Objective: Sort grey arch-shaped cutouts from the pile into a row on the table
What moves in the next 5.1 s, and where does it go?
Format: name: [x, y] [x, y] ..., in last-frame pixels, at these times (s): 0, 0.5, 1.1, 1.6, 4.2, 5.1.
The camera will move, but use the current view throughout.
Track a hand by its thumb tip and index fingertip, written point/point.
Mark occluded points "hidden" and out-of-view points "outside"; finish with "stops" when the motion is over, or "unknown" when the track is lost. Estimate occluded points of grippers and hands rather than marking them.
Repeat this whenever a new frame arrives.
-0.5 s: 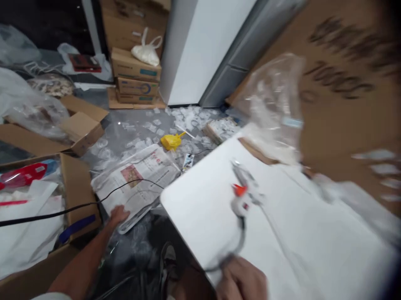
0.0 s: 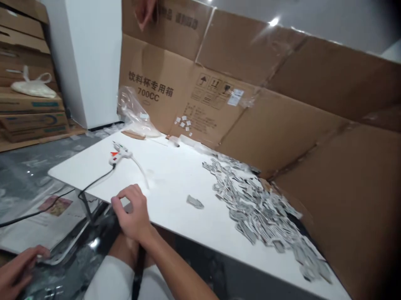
grey arch-shaped cutout: [195, 202] [195, 202] [195, 202] [195, 202] [195, 199] [171, 195]
right hand: [114, 197]/[118, 205] [218, 225]/[217, 224] [199, 214]/[201, 205] [198, 213]/[210, 198] [197, 202]/[196, 199] [189, 200]/[187, 194]

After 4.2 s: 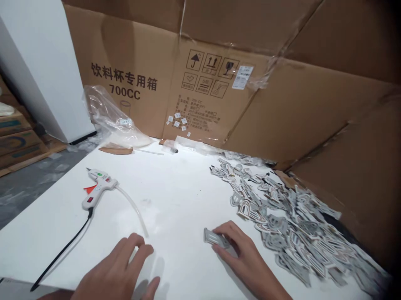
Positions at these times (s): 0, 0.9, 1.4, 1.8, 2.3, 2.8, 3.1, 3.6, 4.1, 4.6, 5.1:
grey arch-shaped cutout: [214, 238] [179, 251] [180, 257] [186, 264] [180, 243] [179, 242] [180, 243] [181, 244] [194, 206] [193, 183] [193, 183]
left hand: [142, 264]/[150, 249] [172, 259]/[172, 256] [177, 277]/[172, 269] [176, 276]/[177, 288] [174, 258]/[176, 270] [175, 258]/[175, 271] [174, 257]/[175, 271] [174, 259]/[174, 271] [184, 278]/[187, 265] [184, 284]/[186, 270] [188, 287]/[186, 273]
right hand: [217, 240]/[214, 234] [205, 237]/[201, 229] [196, 236]/[194, 226] [196, 231]/[196, 225] [178, 241]/[182, 239] [175, 243]/[183, 241] [176, 244]/[182, 244] [179, 244]/[181, 246] [196, 214]/[192, 207] [254, 181]/[259, 177] [292, 207]/[295, 207]

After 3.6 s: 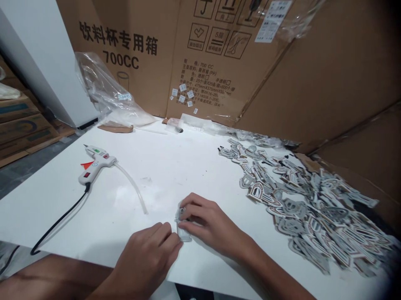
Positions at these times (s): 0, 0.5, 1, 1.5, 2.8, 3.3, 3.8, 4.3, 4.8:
grey arch-shaped cutout: [182, 223] [200, 187] [198, 163] stops
grey arch-shaped cutout: hidden hidden hidden hidden hidden hidden hidden [175, 220] [165, 226]
small stack of grey arch cutouts: hidden hidden hidden hidden [217, 190] [194, 188] [195, 198] [191, 204] [196, 205]
left hand: [174, 238]/[175, 249] [185, 257]/[188, 245] [184, 264]/[188, 250] [188, 267]/[187, 253] [168, 222]/[171, 220] [174, 203]/[173, 200] [168, 198]/[169, 197] [165, 197]/[172, 188] [165, 214]/[166, 206]
right hand: [181, 224]/[183, 226] [201, 195]/[197, 188] [272, 163]/[278, 159] [315, 192]/[319, 193] [211, 188]/[210, 186] [194, 191]/[199, 192] [196, 196]/[200, 195] [174, 238]/[185, 226] [188, 208]/[188, 203]

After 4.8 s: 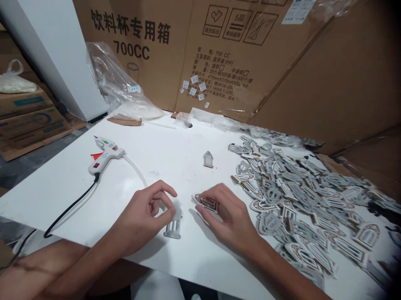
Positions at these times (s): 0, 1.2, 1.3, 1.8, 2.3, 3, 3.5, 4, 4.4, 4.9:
grey arch-shaped cutout: [174, 222] [176, 226] [180, 226] [194, 195] [203, 177] stops
small stack of grey arch cutouts: [207, 203] [208, 201] [209, 204] [207, 209] [194, 209] [189, 214] stops
left hand: [174, 209]/[175, 201] [177, 224]/[172, 230] [181, 241]/[177, 236] [175, 205]/[181, 191] [168, 202]/[177, 202] [183, 220]/[190, 220] [184, 217]/[193, 218] [183, 216]/[191, 219] [183, 216]/[185, 217] [182, 217]/[185, 216]
right hand: [199, 206]/[198, 200] [207, 195]/[201, 192] [211, 197]/[202, 194] [199, 205]/[195, 205] [197, 202]/[196, 192] [194, 203]/[187, 196] [193, 205]/[187, 198] [193, 205]/[188, 200] [192, 210]/[191, 202] [189, 211]/[190, 201]

